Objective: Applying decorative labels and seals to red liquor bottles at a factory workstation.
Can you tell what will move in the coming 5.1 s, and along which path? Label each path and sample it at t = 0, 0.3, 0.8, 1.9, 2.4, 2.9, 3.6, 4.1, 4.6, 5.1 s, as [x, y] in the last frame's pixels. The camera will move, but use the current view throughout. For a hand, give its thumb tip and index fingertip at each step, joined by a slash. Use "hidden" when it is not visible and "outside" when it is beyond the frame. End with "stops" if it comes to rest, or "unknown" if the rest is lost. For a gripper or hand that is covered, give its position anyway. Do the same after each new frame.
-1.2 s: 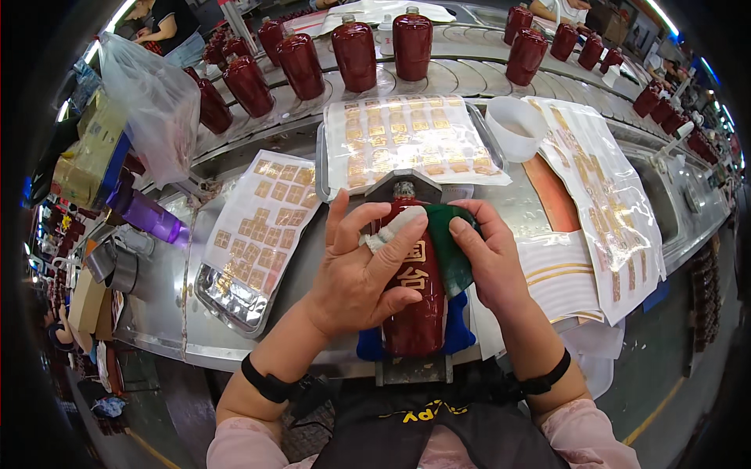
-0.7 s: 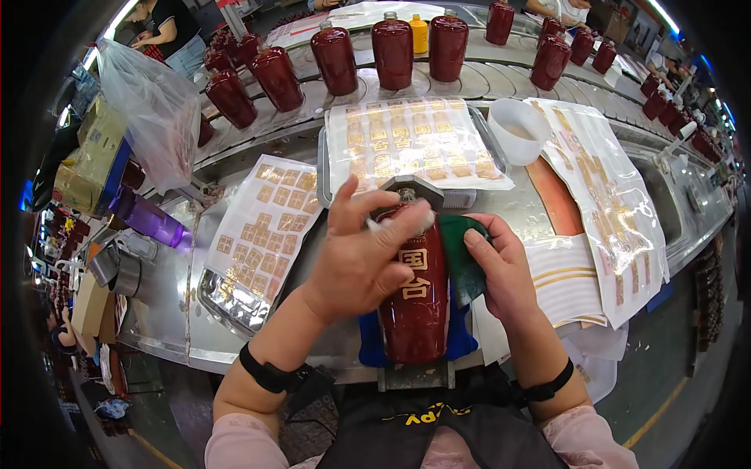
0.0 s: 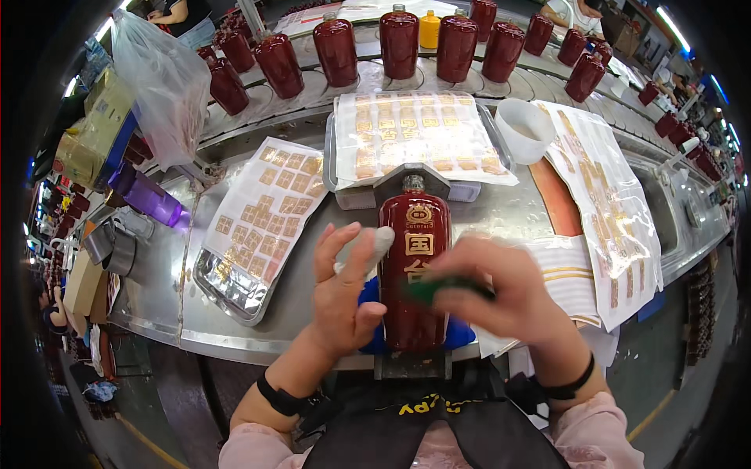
red liquor bottle with gold characters: [413, 270] [416, 270] [417, 268] [414, 272] [406, 265] [406, 264] [378, 269] [376, 280] [368, 283] [423, 260]
green scraper card: [446, 288] [459, 254] [441, 286] [459, 284] [550, 276] hidden hidden hidden hidden hidden
gold band label with green seal: hidden hidden hidden hidden hidden hidden hidden [612, 197] [624, 193] [601, 182]
left hand: [386, 307]/[368, 234] [413, 306]/[395, 231] [394, 299]/[381, 228] [429, 266]/[440, 210] [418, 343]/[398, 279] [410, 337]/[361, 265] [384, 335]/[330, 266] [380, 346]/[331, 274] [327, 311]/[337, 276] [430, 344]/[386, 262]
right hand: [445, 289]/[440, 269] [459, 233]/[455, 226] [453, 319]/[444, 302] [463, 265]/[454, 262] [557, 260]/[557, 241] [638, 260]/[627, 241] [632, 197]/[612, 185] [641, 192]/[631, 183] [648, 187]/[652, 186] [632, 167]/[644, 166]

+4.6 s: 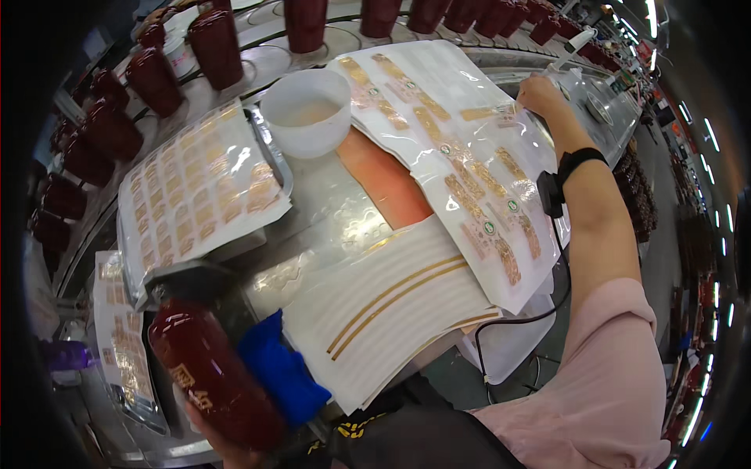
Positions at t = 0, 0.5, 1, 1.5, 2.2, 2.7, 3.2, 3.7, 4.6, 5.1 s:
red liquor bottle with gold characters: [215, 375] [221, 361] [209, 388] [209, 388] [209, 388] [211, 385] [213, 379] [213, 380] [211, 381] [202, 402]
green scraper card: hidden hidden [269, 466] [324, 362] [332, 361] [305, 366] [277, 369] [277, 377] [222, 380] [292, 401]
gold band label with green seal: [490, 115] [372, 178] [220, 440] [248, 386] [247, 382] [242, 388] [242, 387] [237, 386] [239, 385] [234, 401]
left hand: [195, 423]/[193, 375] [281, 428]/[191, 383] [215, 441]/[217, 434] [219, 398]/[228, 403] [223, 403]/[224, 403] [224, 401]/[223, 402] [221, 402]/[225, 404] [221, 403]/[183, 362] [252, 425]/[184, 361] [267, 421]/[169, 406]
right hand: [520, 98]/[526, 95] [425, 124]/[461, 105] [225, 455]/[247, 445] [285, 364]/[305, 363] [289, 353]/[307, 350] [290, 332]/[292, 312] [253, 387]/[240, 327] [258, 401]/[237, 329] [243, 394]/[218, 388] [298, 399]/[266, 390]

